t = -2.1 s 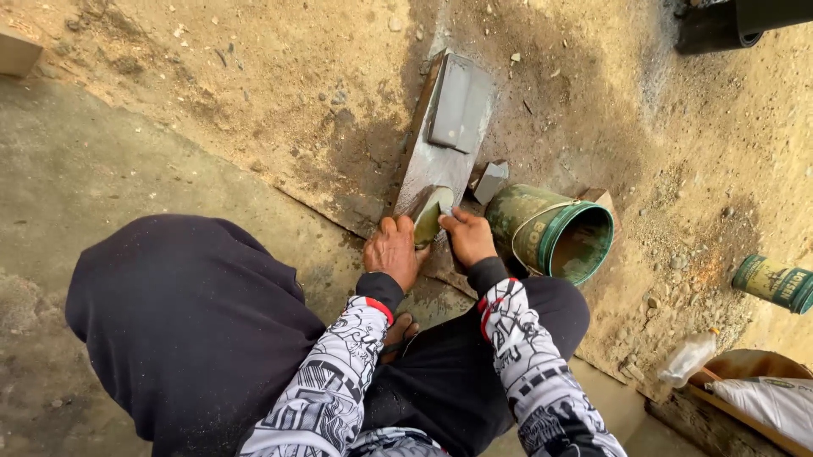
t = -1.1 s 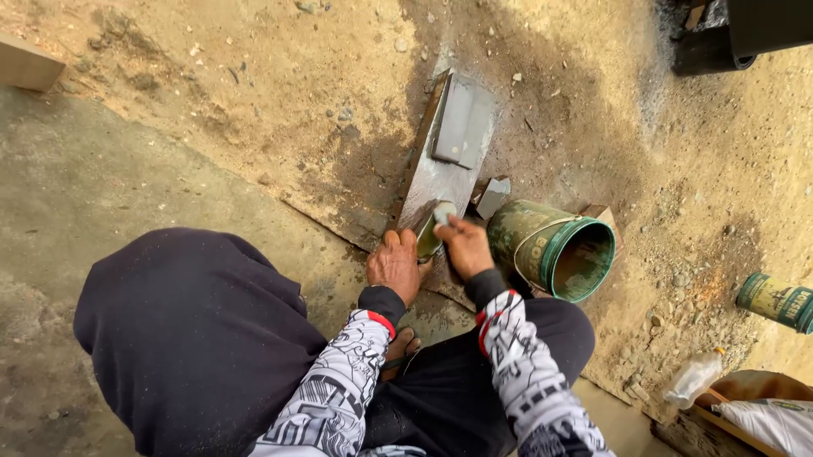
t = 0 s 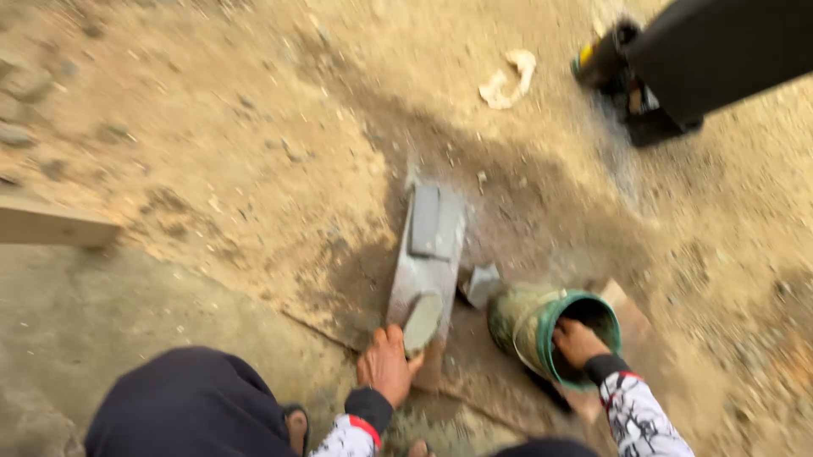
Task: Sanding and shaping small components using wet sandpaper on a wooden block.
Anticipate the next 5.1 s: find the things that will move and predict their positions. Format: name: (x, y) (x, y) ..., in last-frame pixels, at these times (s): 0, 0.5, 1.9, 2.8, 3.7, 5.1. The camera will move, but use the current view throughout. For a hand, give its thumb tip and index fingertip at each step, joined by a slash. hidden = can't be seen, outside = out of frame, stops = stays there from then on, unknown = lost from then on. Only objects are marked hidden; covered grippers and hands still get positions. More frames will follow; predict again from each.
flat dark metal blade with shiny edge: hidden hidden (433, 328) (452, 318) stops
right hand: (555, 338)/(550, 332) (537, 330)/(538, 319) (431, 336)/(441, 315) (450, 319)/(457, 305) stops

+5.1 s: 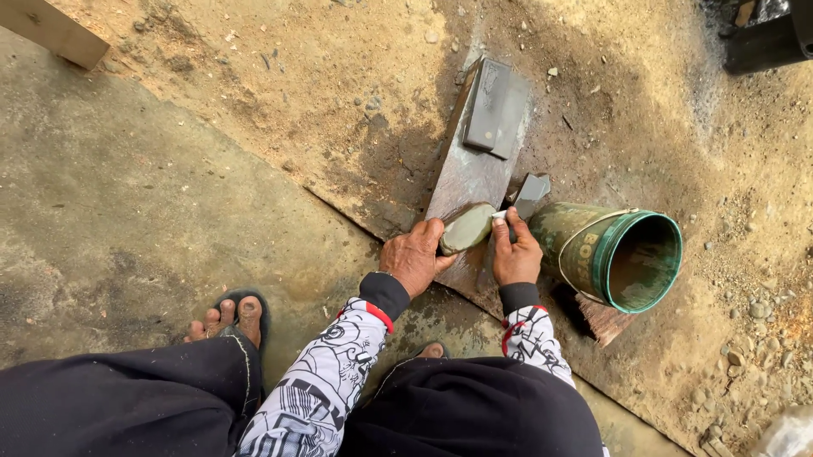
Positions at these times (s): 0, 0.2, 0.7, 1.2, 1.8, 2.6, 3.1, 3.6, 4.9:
flat dark metal blade with shiny edge: (502, 220) (460, 239) (464, 237) (503, 219) (495, 218) (499, 219) (526, 250) (500, 228) (487, 221)
right hand: (498, 221)/(508, 207) (456, 248)/(469, 226) (462, 241)/(472, 223) (497, 220)/(510, 208) (489, 220)/(499, 207) (494, 221)/(504, 208) (533, 229)/(529, 215) (500, 232)/(504, 217) (481, 228)/(496, 218)

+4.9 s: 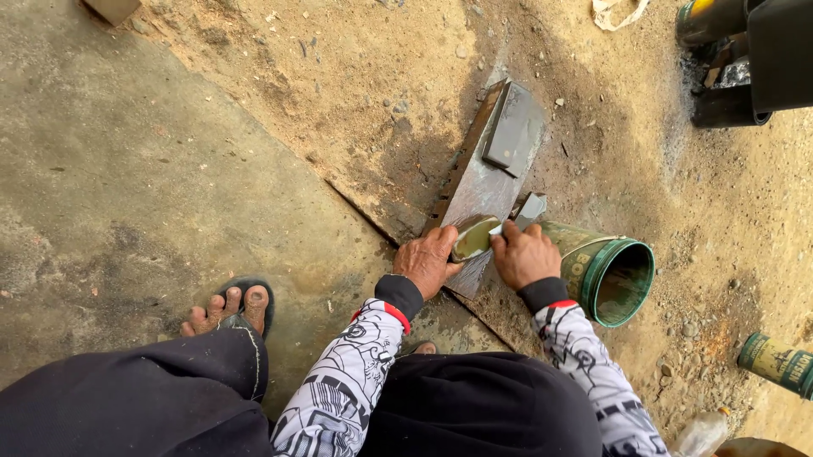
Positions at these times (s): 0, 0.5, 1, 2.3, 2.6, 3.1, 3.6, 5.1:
flat dark metal blade with shiny edge: (498, 232) (488, 239) (537, 244) (488, 233) (496, 228) (523, 256) hidden (503, 231)
right hand: (493, 239)/(505, 230) (479, 250)/(491, 231) (536, 227)/(535, 230) (492, 236)/(503, 225) (495, 232)/(505, 221) (514, 262)/(527, 242) (583, 259)/(587, 247) (500, 234)/(511, 221)

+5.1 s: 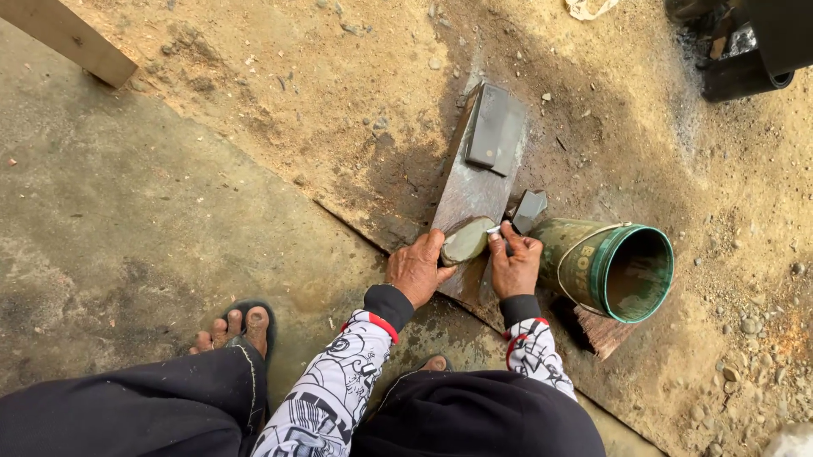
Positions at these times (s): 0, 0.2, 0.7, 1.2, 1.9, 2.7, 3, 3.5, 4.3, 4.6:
flat dark metal blade with shiny edge: (497, 234) (461, 254) (486, 231) (474, 250) (495, 237) (473, 242) (467, 242) (493, 240) (462, 245) (461, 248)
right hand: (493, 237)/(505, 223) (458, 262)/(470, 242) (482, 236)/(493, 223) (469, 257)/(480, 240) (491, 239)/(500, 228) (469, 249)/(480, 234) (461, 248)/(473, 232) (489, 243)/(501, 230) (458, 253)/(469, 234) (466, 250)/(477, 234)

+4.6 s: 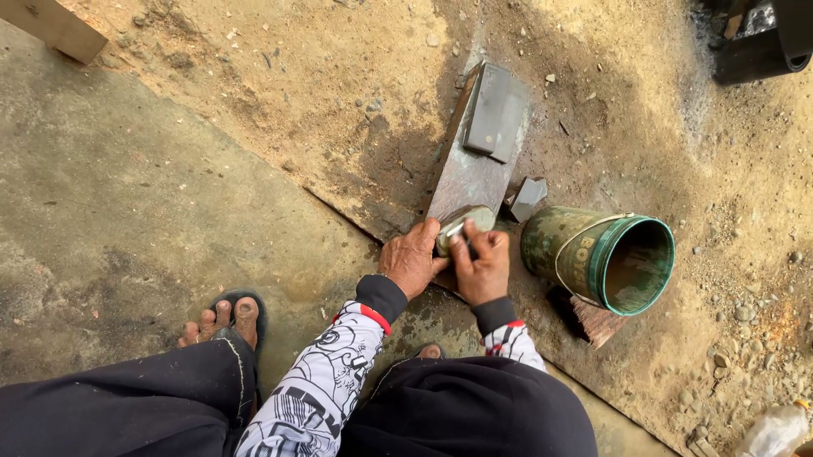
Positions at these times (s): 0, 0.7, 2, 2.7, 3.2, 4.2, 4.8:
flat dark metal blade with shiny edge: (459, 235) (456, 241) (511, 251) (460, 249) (488, 220) (485, 224) (528, 246)
right hand: (464, 237)/(475, 221) (452, 250)/(463, 229) (508, 229)/(502, 222) (459, 257)/(470, 236) (482, 231)/(495, 218) (478, 232)/(492, 220) (544, 214)/(530, 218)

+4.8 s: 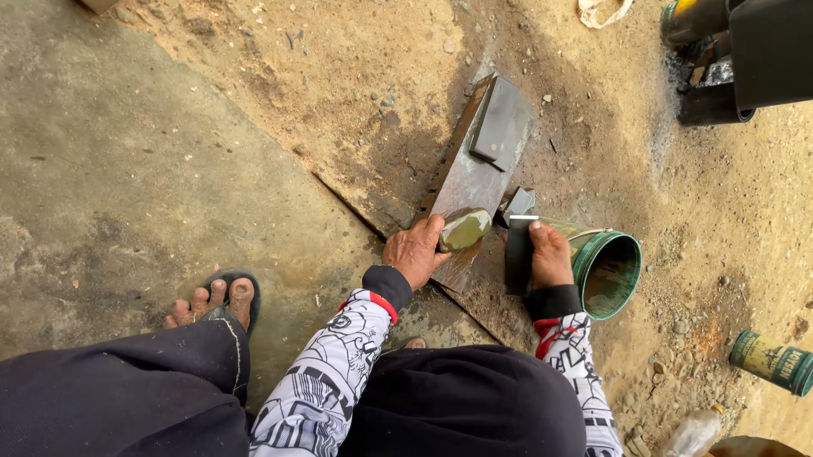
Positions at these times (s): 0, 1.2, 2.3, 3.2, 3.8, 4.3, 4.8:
flat dark metal blade with shiny edge: (518, 251) (486, 223) (452, 237) (488, 224) (492, 230) (462, 241) (491, 231)
right hand: (536, 222)/(522, 225) (483, 226)/(495, 215) (448, 246)/(459, 227) (484, 229)/(495, 216) (488, 234)/(498, 224) (457, 249)/(470, 230) (487, 235)/(500, 223)

